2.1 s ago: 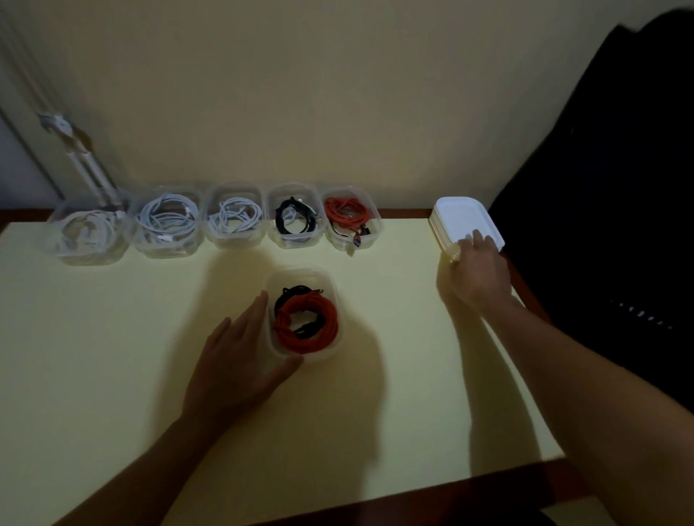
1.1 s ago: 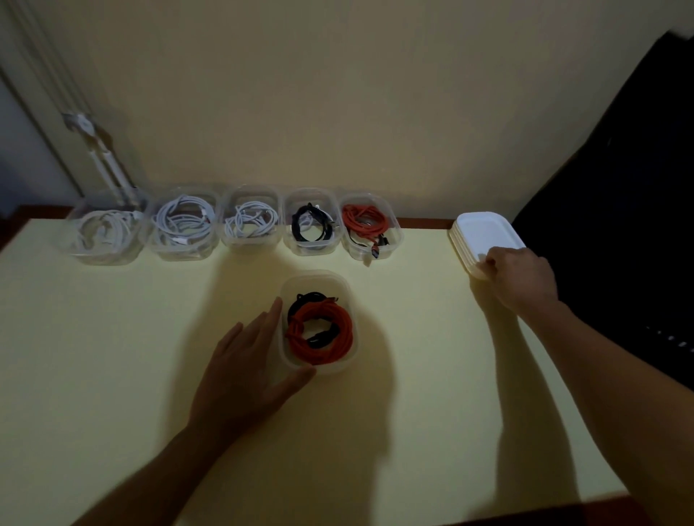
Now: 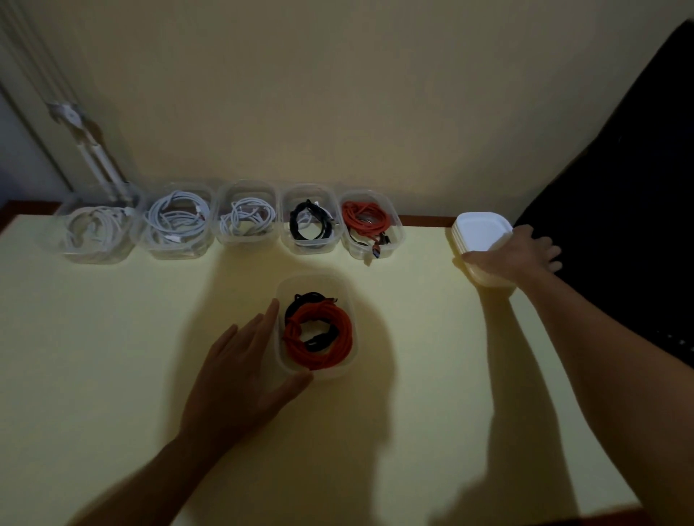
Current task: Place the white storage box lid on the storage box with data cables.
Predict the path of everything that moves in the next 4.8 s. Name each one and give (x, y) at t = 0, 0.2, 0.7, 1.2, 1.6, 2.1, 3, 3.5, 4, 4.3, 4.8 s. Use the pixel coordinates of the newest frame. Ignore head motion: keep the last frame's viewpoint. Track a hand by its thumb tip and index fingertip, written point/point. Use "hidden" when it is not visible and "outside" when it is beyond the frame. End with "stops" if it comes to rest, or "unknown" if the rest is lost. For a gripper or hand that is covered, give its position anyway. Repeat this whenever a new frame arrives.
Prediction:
clear box with thick red and black cable coils: (317, 326) (317, 326) (317, 326) (317, 326) (317, 326) (317, 326) (317, 326) (304, 335) (305, 332) (311, 333) (275, 356)
white plastic lid: (487, 243) (489, 243) (493, 241) (498, 242) (497, 244) (498, 244) (347, 308) (317, 326) (308, 319) (307, 322) (266, 349)
left hand: (306, 369)/(272, 300) (308, 369)/(274, 300) (306, 369)/(272, 300) (306, 370)/(273, 299) (306, 369)/(272, 299) (306, 371)/(272, 299) (310, 372)/(273, 301) (312, 374)/(279, 305) (297, 365)/(276, 303) (279, 320)/(276, 284) (231, 345)/(229, 302)
right hand: (460, 257)/(522, 240) (458, 256)/(525, 242) (477, 248)/(491, 250) (486, 252)/(489, 267) (488, 260)/(495, 259) (493, 260)/(493, 255) (332, 347)/(333, 348) (304, 318)/(317, 272) (292, 310)/(323, 276) (291, 313)/(320, 276) (239, 358)/(277, 308)

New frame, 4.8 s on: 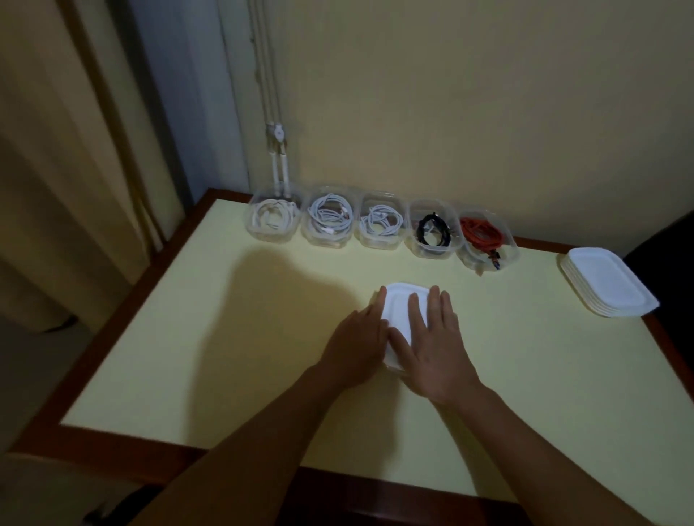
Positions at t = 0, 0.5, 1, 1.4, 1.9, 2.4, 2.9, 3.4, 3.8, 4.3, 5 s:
clear box with thick red and black cable coils: (408, 334) (246, 337) (228, 338) stops
white plastic lid: (409, 325) (246, 329) (226, 328) stops
clear box with red and thin dark cables: (486, 240) (486, 240) (486, 240) (486, 240) (486, 240) (489, 248) (476, 315) (468, 323) (465, 325) (459, 322) (468, 324)
coiled red data cable: (481, 233) (481, 233) (481, 233) (481, 233) (481, 233) (487, 242) (477, 308) (470, 315) (463, 315) (461, 322) (466, 321)
left hand: (386, 317)/(380, 284) (220, 324)/(220, 286) (209, 317)/(198, 281) (392, 364)/(375, 309) (426, 367)/(405, 319) (430, 363)/(410, 313) (438, 354)/(410, 311) (440, 349)/(432, 307) (442, 350)/(435, 312) (454, 348)/(442, 306) (453, 347)/(448, 305)
right hand: (394, 327)/(413, 296) (217, 328)/(255, 305) (233, 320)/(265, 279) (424, 358)/(437, 325) (483, 288)/(520, 267) (493, 278)/(497, 271) (486, 359)/(486, 349) (450, 371)/(447, 346) (487, 308)/(484, 307) (466, 330)/(466, 327) (613, 305)/(617, 310)

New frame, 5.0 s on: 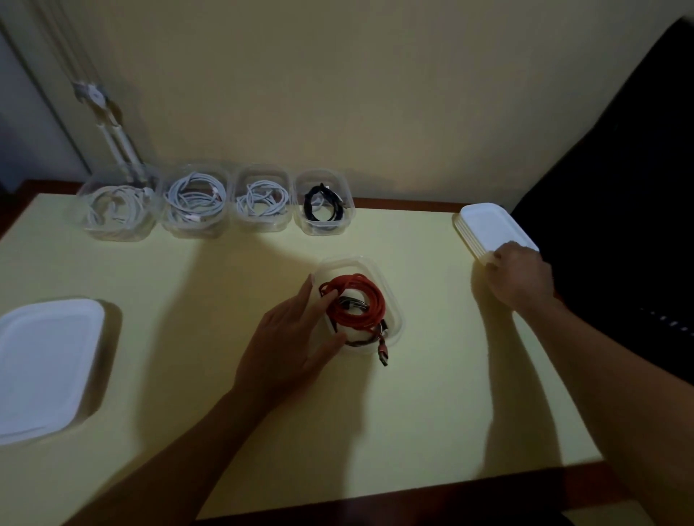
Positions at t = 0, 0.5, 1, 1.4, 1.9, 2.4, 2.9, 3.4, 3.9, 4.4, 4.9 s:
clear box with red and thin dark cables: (356, 305) (358, 304) (359, 305) (356, 305) (348, 305) (349, 303) (344, 304) (347, 306) (347, 307) (350, 312) (348, 326)
coiled red data cable: (354, 302) (355, 300) (355, 302) (357, 303) (342, 297) (328, 296) (327, 299) (322, 301) hidden hidden hidden
white plastic lid: (498, 231) (492, 233) (422, 262) (384, 282) (382, 283) (371, 291) (371, 297) (359, 296) (349, 298) (350, 301) (348, 316)
left hand: (340, 333)/(333, 287) (341, 332)/(333, 286) (363, 369)/(320, 282) (398, 344)/(325, 268) (357, 310)/(305, 275) (343, 311)/(310, 282) (331, 304)/(322, 318) (318, 297)/(322, 293) (319, 303)/(319, 291) (320, 293)/(320, 272) (311, 312)/(303, 272)
right hand: (499, 259)/(504, 263) (496, 253)/(499, 250) (426, 295)/(427, 281) (394, 314)/(392, 302) (366, 314)/(365, 281) (343, 334)/(353, 310) (342, 336)/(354, 317) (329, 339)/(343, 320) (327, 301)/(339, 279) (336, 307)/(346, 265) (313, 347)/(332, 293)

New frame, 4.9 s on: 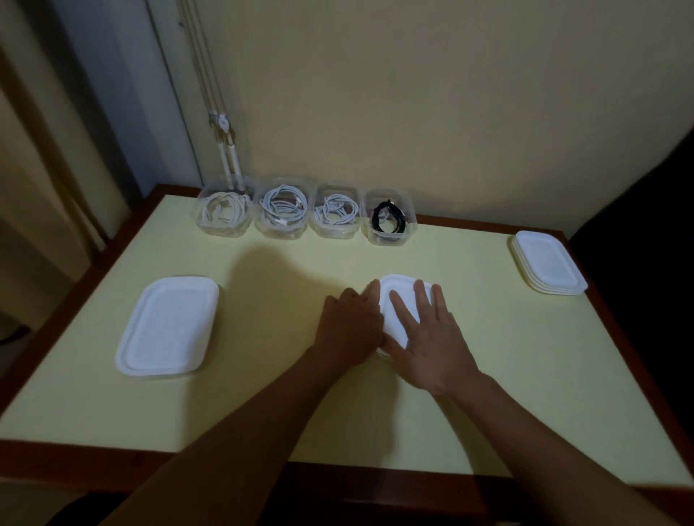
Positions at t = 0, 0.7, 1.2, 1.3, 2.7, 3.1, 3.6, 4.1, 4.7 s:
clear box with red and thin dark cables: (408, 324) (379, 345) (215, 309) (181, 320) (167, 308) stops
white plastic lid: (409, 316) (380, 338) (213, 296) (178, 309) (161, 297) stops
clear box with black cable: (388, 217) (388, 217) (388, 217) (388, 217) (388, 217) (388, 217) (391, 261) (389, 277) (390, 276)
left hand: (377, 308)/(372, 274) (345, 329)/(340, 297) (156, 291)/(148, 266) (125, 301)/(123, 281) (363, 337)/(340, 297) (376, 321)/(349, 279) (384, 298)/(351, 256) (389, 301)/(356, 254) (389, 301)/(357, 253)
right hand: (379, 336)/(395, 295) (357, 345)/(393, 309) (191, 313)/(249, 261) (153, 323)/(214, 269) (377, 288)/(406, 255) (389, 247)/(403, 235) (399, 295)/(405, 280) (493, 296)/(506, 281) (546, 277)/(548, 274)

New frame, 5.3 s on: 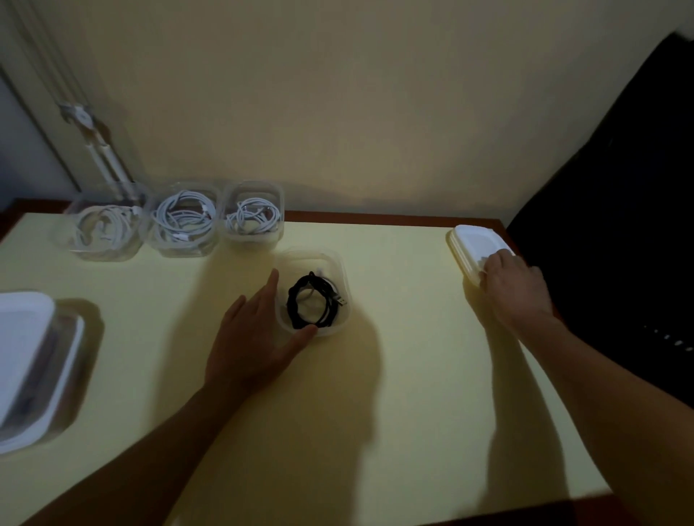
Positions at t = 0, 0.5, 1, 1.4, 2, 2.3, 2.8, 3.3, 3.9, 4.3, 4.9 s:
clear box with black cable: (312, 293) (307, 295) (303, 298) (305, 298) (306, 302) (286, 325) (184, 372) (128, 383) (133, 379) stops
white plastic lid: (485, 253) (331, 264) (302, 285) (306, 289) (301, 292) (281, 315) (176, 363) (120, 374) (126, 371) stops
clear box with white cable: (253, 214) (253, 214) (253, 214) (253, 214) (253, 214) (253, 214) (253, 214) (253, 214) (253, 214) (284, 251) (340, 316)
left hand: (312, 325)/(272, 268) (317, 326)/(272, 269) (315, 325)/(281, 269) (314, 325)/(282, 269) (276, 297)/(274, 267) (252, 304)/(250, 277) (28, 328)/(12, 291) (32, 331)/(20, 275) (33, 325)/(16, 273) (33, 329)/(23, 291) (354, 365)/(296, 308)
right hand: (496, 276)/(493, 264) (329, 309)/(335, 296) (288, 277)/(302, 253) (289, 285)/(288, 249) (280, 293)/(287, 252) (257, 314)/(267, 271) (149, 367)/(169, 312) (89, 379)/(123, 329) (261, 271)/(265, 234) (311, 298)/(309, 281) (409, 354)/(395, 329)

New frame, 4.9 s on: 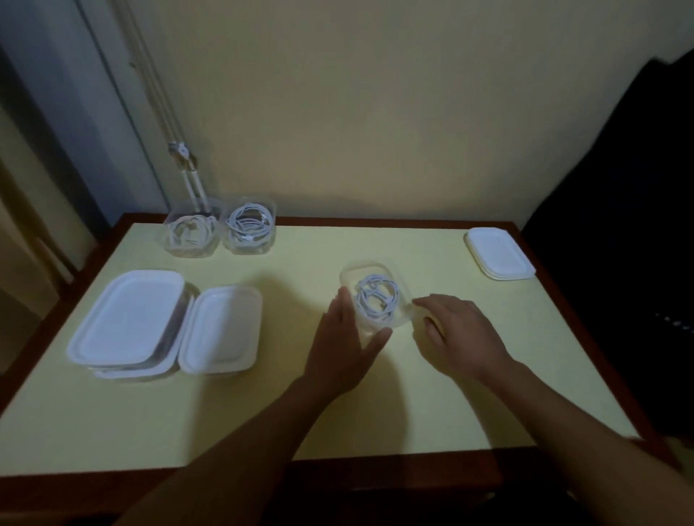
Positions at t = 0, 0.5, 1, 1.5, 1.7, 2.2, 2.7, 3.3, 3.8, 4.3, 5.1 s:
clear box with white cable: (375, 295) (381, 292) (388, 285) (388, 285) (388, 285) (385, 290) (382, 289) (381, 306) (377, 353) (291, 326) (221, 328)
white plastic lid: (501, 252) (501, 252) (496, 254) (494, 253) (462, 251) (386, 283) (383, 283) (380, 301) (378, 345) (292, 314) (220, 317)
left hand: (388, 328)/(342, 288) (393, 325)/(345, 278) (394, 313)/(354, 267) (394, 313)/(355, 269) (395, 313)/(355, 269) (393, 316)/(366, 273) (374, 295)/(360, 271) (364, 295)/(353, 268) (353, 339)/(335, 303) (254, 311)/(248, 285) (189, 299)/(178, 263)
right hand: (431, 323)/(420, 305) (491, 286)/(505, 270) (497, 272)/(505, 269) (499, 269)/(501, 266) (460, 268)/(464, 268) (362, 293)/(379, 298) (369, 281)/(378, 253) (365, 296)/(375, 270) (378, 337)/(394, 309) (321, 301)/(319, 277) (263, 262)/(264, 255)

